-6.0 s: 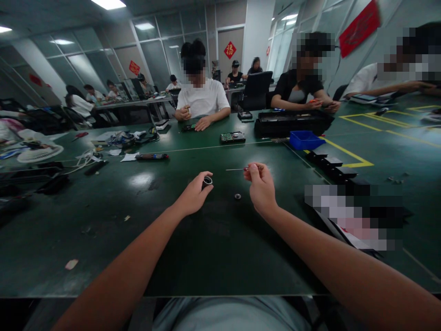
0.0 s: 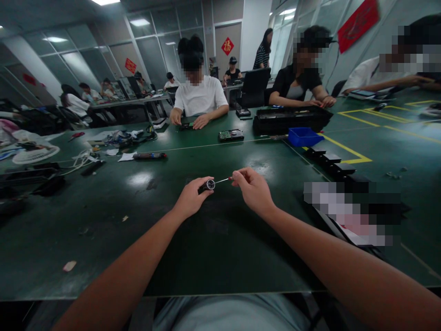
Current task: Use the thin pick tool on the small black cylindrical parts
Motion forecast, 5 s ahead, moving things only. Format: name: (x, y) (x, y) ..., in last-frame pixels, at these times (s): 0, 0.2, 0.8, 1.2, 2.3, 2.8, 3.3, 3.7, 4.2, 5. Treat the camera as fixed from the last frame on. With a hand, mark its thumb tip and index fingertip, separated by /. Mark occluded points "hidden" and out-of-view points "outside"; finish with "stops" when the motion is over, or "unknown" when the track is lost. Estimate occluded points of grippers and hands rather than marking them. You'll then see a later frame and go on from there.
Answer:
right hand: (234, 171)/(233, 179) (232, 171)/(236, 185) (231, 175)/(227, 177) (235, 175)/(232, 173) (236, 170)/(234, 174) (235, 171)/(234, 174) (229, 172)/(235, 190) (228, 180)/(223, 180) (234, 174)/(228, 178) (242, 166)/(239, 174)

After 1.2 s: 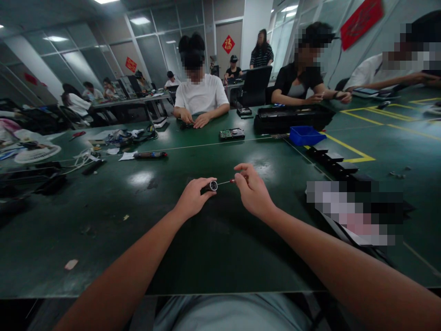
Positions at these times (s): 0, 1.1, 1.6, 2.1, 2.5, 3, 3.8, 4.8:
right hand: (236, 174)/(233, 172) (237, 169)/(235, 173) (236, 170)/(235, 173) (230, 171)/(236, 189) (229, 179)/(224, 179) (235, 173)/(229, 177) (243, 165)/(240, 173) (237, 169)/(235, 175)

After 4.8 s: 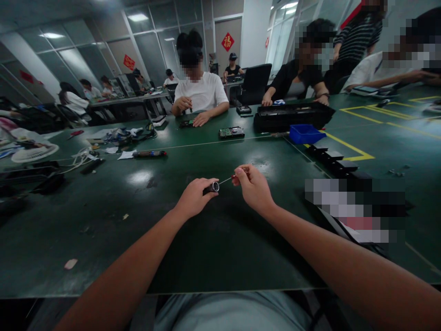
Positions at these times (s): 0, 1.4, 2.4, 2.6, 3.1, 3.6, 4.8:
black cylindrical part with silver rim: (212, 188) (210, 185) (210, 185) (209, 185) (209, 187) (209, 184) (199, 182)
left hand: (216, 193)/(219, 181) (212, 188)/(217, 176) (213, 191)/(216, 179) (212, 191)/(216, 179) (213, 192)/(216, 180) (212, 188)/(217, 176) (207, 185)/(206, 179)

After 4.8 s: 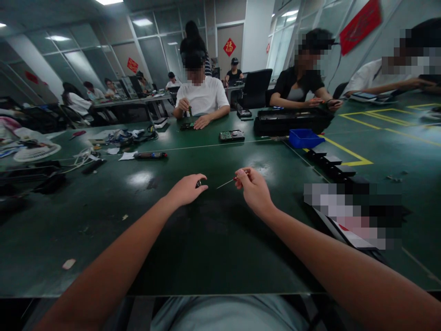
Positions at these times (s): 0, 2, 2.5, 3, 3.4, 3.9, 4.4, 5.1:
black cylindrical part with silver rim: (198, 184) hidden hidden (33, 218) (36, 216) (38, 214) (104, 182) (212, 188)
right hand: (239, 170)/(236, 176) (232, 173)/(231, 181) (232, 174)/(230, 181) (231, 175)/(230, 182) (231, 174)/(230, 182) (230, 174)/(230, 181) (232, 174)/(230, 181) (237, 170)/(235, 178)

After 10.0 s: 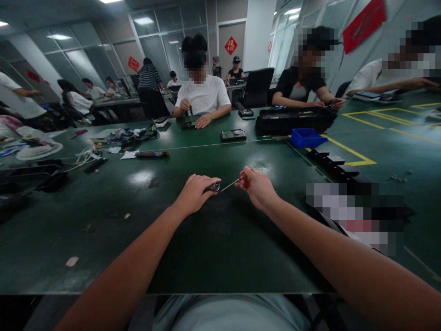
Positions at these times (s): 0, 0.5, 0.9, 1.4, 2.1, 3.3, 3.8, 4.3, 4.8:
thin metal pick tool: (234, 183) (237, 176) (237, 173) (238, 173) (237, 175) (234, 177) stops
black cylindrical part with silver rim: (213, 188) (208, 182) (219, 188) (221, 189) (147, 178) (43, 211) (48, 207) (53, 204) (130, 172)
left hand: (215, 192)/(220, 182) (212, 187)/(214, 177) (225, 192)/(225, 189) (224, 192)/(225, 190) (150, 169)/(152, 169) (46, 208)/(43, 203) unknown
right hand: (242, 166)/(241, 174) (250, 164)/(246, 169) (254, 162)/(248, 167) (254, 162)/(248, 168) (250, 165)/(245, 169) (246, 166)/(242, 171) stops

